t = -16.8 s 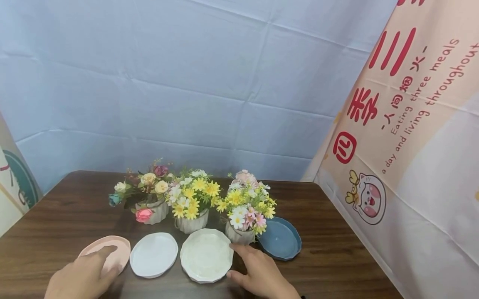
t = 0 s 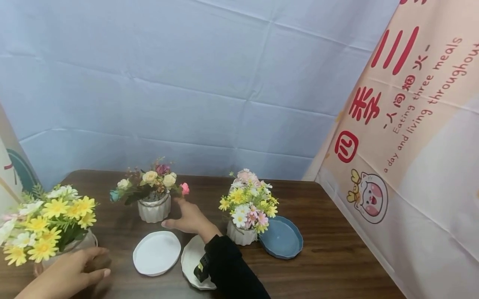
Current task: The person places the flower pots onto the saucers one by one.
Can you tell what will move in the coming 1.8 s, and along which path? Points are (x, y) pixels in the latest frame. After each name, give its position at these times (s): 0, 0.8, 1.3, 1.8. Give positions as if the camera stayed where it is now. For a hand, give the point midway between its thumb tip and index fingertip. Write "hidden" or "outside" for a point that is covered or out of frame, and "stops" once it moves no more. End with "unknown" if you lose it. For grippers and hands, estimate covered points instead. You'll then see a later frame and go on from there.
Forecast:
left hand: (118, 261) (137, 251) (142, 249) (142, 252)
right hand: (175, 211) (171, 202) (168, 196) (166, 199)

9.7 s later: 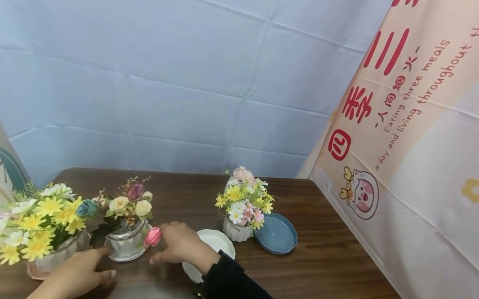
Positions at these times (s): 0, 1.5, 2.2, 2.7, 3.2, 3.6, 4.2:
left hand: (123, 263) (169, 264) (181, 259) (189, 251) (198, 254) (198, 251) (189, 251)
right hand: (160, 245) (210, 245) (234, 242) (251, 241) (255, 229) (250, 218) (245, 213)

